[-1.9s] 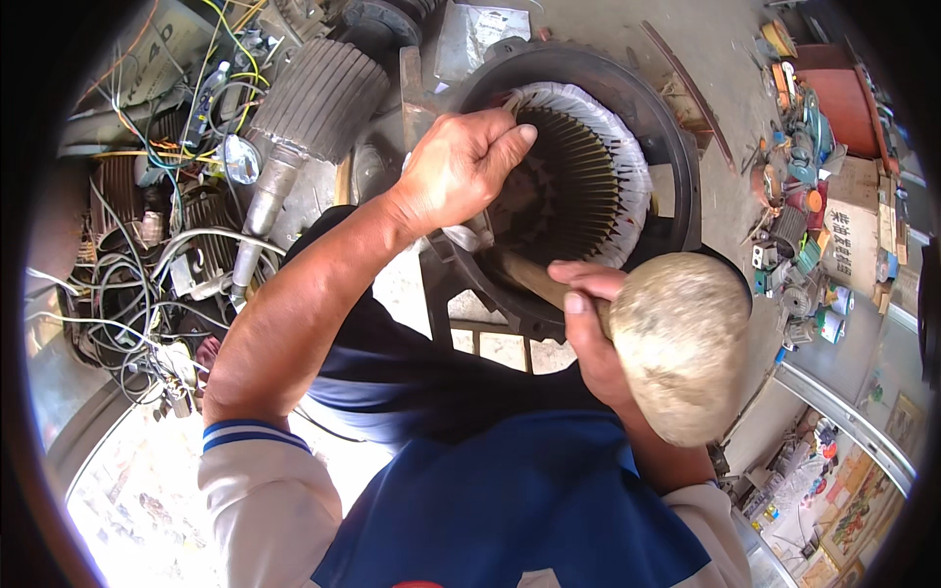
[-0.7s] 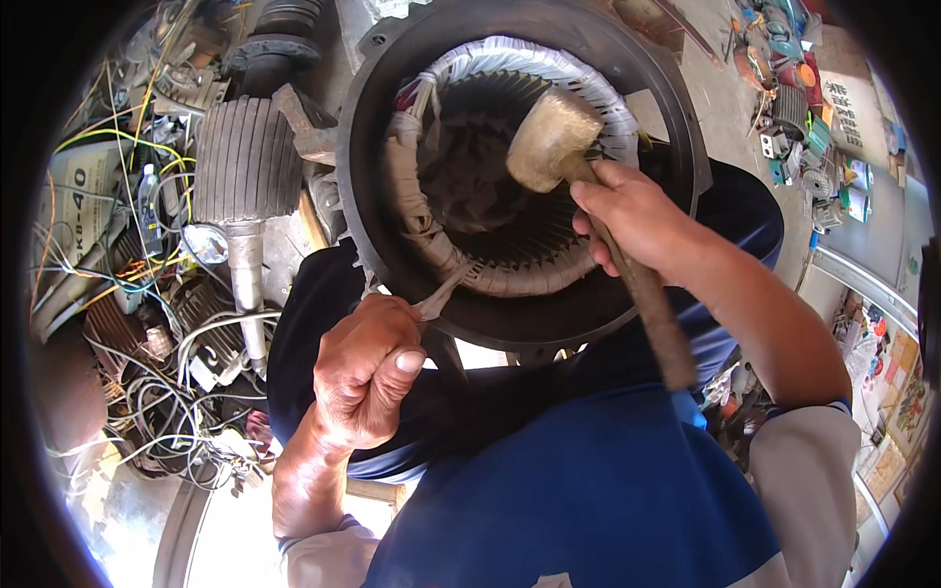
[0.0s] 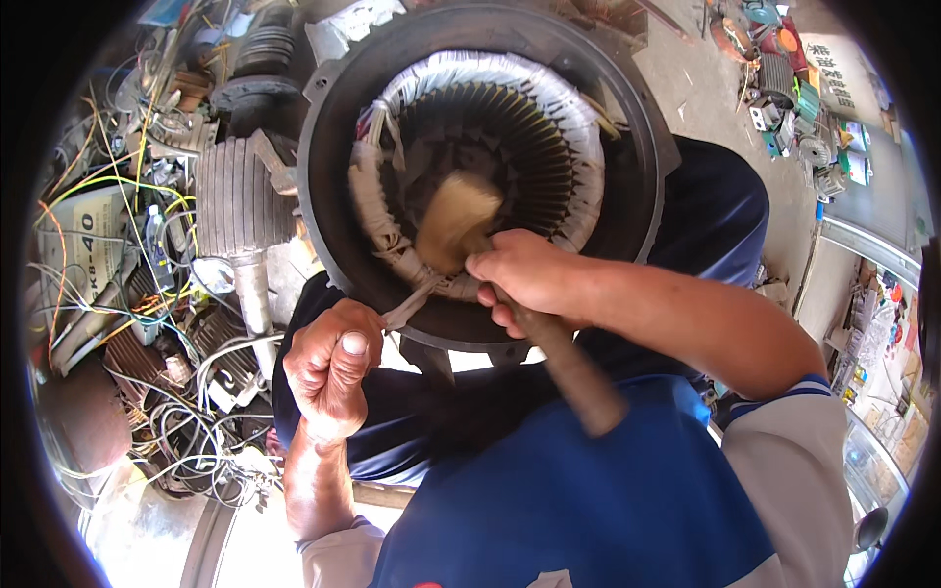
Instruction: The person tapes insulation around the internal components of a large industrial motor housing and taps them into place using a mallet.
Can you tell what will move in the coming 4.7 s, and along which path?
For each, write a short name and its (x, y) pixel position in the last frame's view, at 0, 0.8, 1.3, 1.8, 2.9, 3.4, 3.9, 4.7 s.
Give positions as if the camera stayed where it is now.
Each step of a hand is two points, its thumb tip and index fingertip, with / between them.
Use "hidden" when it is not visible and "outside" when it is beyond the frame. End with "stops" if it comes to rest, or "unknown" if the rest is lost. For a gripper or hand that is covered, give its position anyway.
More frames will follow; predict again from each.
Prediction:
wooden mallet: (479, 253) (477, 197) (455, 233) (490, 232) (625, 48) (619, 24) (641, 26) (641, 26)
dark motor housing with stator windings: (482, 176) (482, 176) (482, 176) (482, 176) (482, 176) (482, 176) (482, 176) (495, 148)
white insulation tape strip: (409, 306) (413, 293) (411, 293) (409, 299) (366, 330) (402, 313) (391, 308) (541, 352)
left hand: (356, 339)/(367, 360) (358, 333)/(381, 348) (349, 317)/(368, 344) (349, 302)/(367, 326) (319, 273)/(329, 308) (286, 298)/(308, 335) (289, 281)/(314, 310) (264, 199)/(255, 194)
right hand: (482, 242)/(491, 254) (469, 212)/(475, 228) (457, 256)/(467, 268) (470, 238)/(473, 264) (630, 80)/(641, 48) (616, 41)/(615, 43) (676, 34)/(678, 19) (626, 100)/(646, 71)

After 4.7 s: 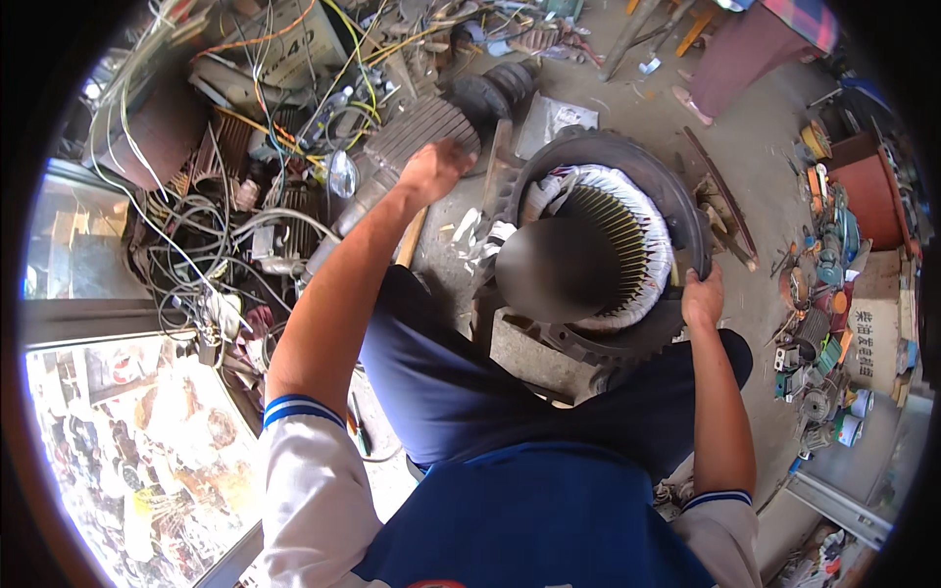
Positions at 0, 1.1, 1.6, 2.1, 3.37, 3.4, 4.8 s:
dark motor housing with stator windings: (600, 244) (581, 266) (592, 295) (592, 292) (605, 297) stops
white insulation tape strip: (482, 238) (482, 238) (482, 238) (482, 238) (482, 238) (482, 238) (568, 358)
small wooden folding stool: (499, 385) (499, 385) (499, 385) (519, 441) (514, 411) stops
left hand: (466, 156)/(453, 151) (491, 128)/(489, 142) (447, 216)/(454, 227) (504, 451)/(497, 430) (550, 383)/(542, 379) (556, 372)/(550, 365) (613, 334)/(612, 321)
right hand: (686, 266)/(708, 256) (682, 263)/(703, 257) (682, 251)/(702, 225) (683, 249)/(699, 228) (661, 293)/(669, 271) (652, 307)/(658, 285) (588, 365)/(587, 357)

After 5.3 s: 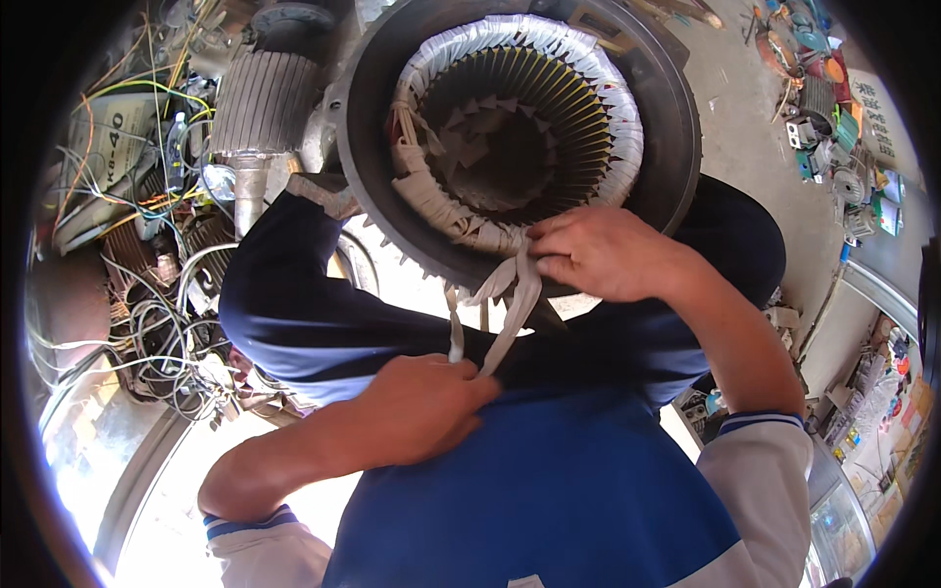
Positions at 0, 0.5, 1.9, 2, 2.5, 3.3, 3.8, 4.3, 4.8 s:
white insulation tape strip: (512, 301) (487, 308) (506, 203) (496, 190) (218, 212) (378, 110) (364, 112) (355, 139) (359, 141)
left hand: (479, 408)/(489, 381) (508, 239)/(494, 237) (516, 94)/(510, 102) (480, 48)/(478, 57) unknown
right hand: (547, 265)/(541, 253) (533, 294)/(550, 284) (534, 272)/(548, 271) (535, 268)/(548, 268) (530, 264)/(550, 266) (531, 265)/(552, 270) (532, 268)/(553, 268) (528, 271)/(547, 269) (695, 19)/(703, 4)

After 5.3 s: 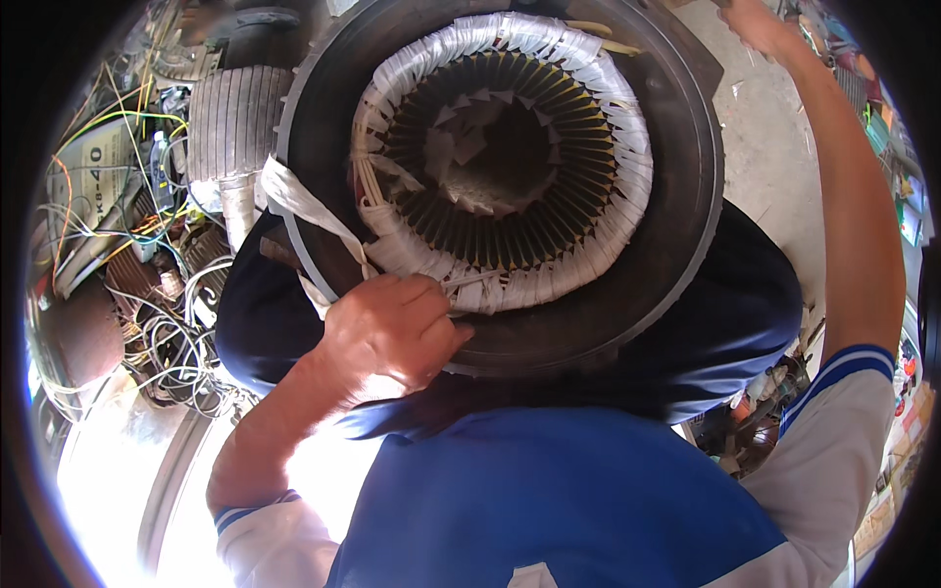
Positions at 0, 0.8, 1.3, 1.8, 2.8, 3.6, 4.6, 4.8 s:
wooden mallet: hidden (520, 181) (760, 198) outside outside (607, 435) (677, 41) (684, 26)
white insulation tape strip: (316, 213) (307, 219) (303, 211) (303, 189) (298, 188) (302, 185) (291, 188) (293, 190)
left hand: (452, 333)/(421, 341) (476, 339)/(432, 341) (477, 318)/(424, 313) (463, 262)/(407, 269) (445, 243)/(402, 262) (433, 238)/(389, 262) (430, 242)/(394, 267) (425, 237)/(391, 262)
right hand: (725, 16)/(731, 15) (602, 303)/(601, 209) (668, 369)/(728, 285) (570, 563)/(564, 562) (515, 534)/(539, 516) (563, 380)/(551, 378) (679, 76)/(707, 61) (681, 58)/(707, 46)

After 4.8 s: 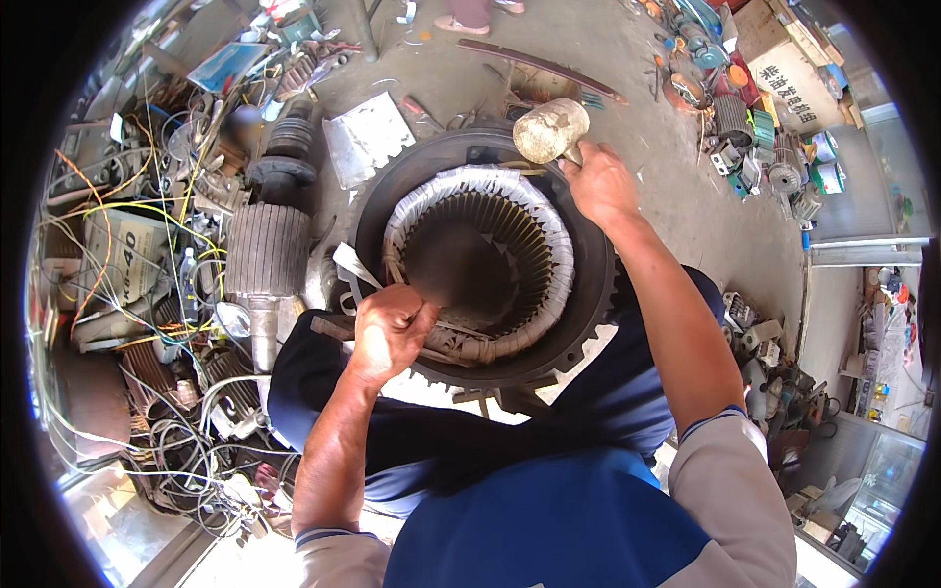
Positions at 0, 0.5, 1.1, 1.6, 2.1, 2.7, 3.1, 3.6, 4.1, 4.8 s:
white insulation tape strip: (356, 268) (358, 262) (357, 264) (356, 262) (489, 304) (436, 349) (441, 431) (459, 412) (487, 408) (484, 400)
left hand: (438, 299)/(417, 320) (441, 294)/(427, 315) (437, 302)/(422, 315) (436, 303)/(418, 313) (501, 264)/(471, 273) (423, 428)/(419, 375) outside/(212, 558) (417, 357)/(411, 347) (459, 430)/(457, 424) (471, 315)/(453, 320)
right hand: (565, 164)/(580, 149) (571, 166)/(586, 139) (572, 177)/(587, 148) (577, 168)/(593, 142) (505, 314)/(494, 300) (498, 312)/(494, 309) (496, 313)/(490, 316) (508, 345)/(512, 344) (513, 349)/(516, 348) (522, 357)/(528, 356)

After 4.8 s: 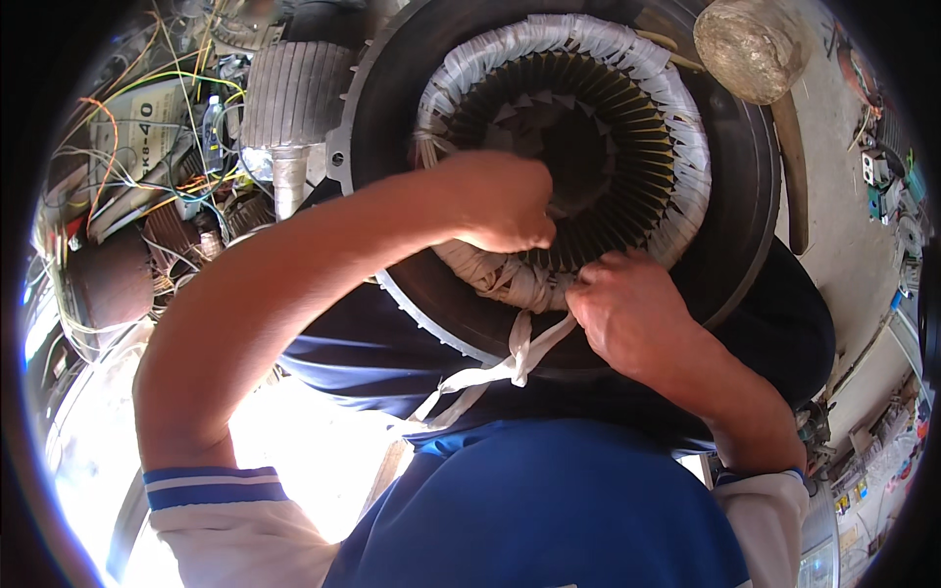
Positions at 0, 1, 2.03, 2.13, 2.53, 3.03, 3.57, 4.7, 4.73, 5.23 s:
wooden mallet: (767, 81) (767, 81) (767, 81) (767, 81) (767, 81) (767, 81) (778, 72) (617, 240) (616, 215) (597, 245)
white insulation tape strip: (515, 357) (518, 359) (255, 286) (291, 286) (337, 234) (454, 309) (326, 279) (308, 285) (307, 285) (309, 271)
left hand: (534, 237)/(507, 233) (569, 246)/(553, 246) (54, 326)/(57, 318) (101, 287)/(97, 279) (505, 237)/(505, 229) (510, 288)/(503, 284) (490, 258)/(449, 277) (452, 274)/(428, 295) (451, 286)/(427, 302) (464, 331)/(423, 338)
right hand: (583, 312)/(592, 313) (585, 301)/(587, 302) (537, 278)/(531, 267) (550, 275)/(544, 263) (555, 280)/(551, 266) (664, 233)/(669, 192) (769, 96)/(792, 81) (643, 276)/(644, 220) (642, 256)/(646, 200) (611, 270)/(621, 240)

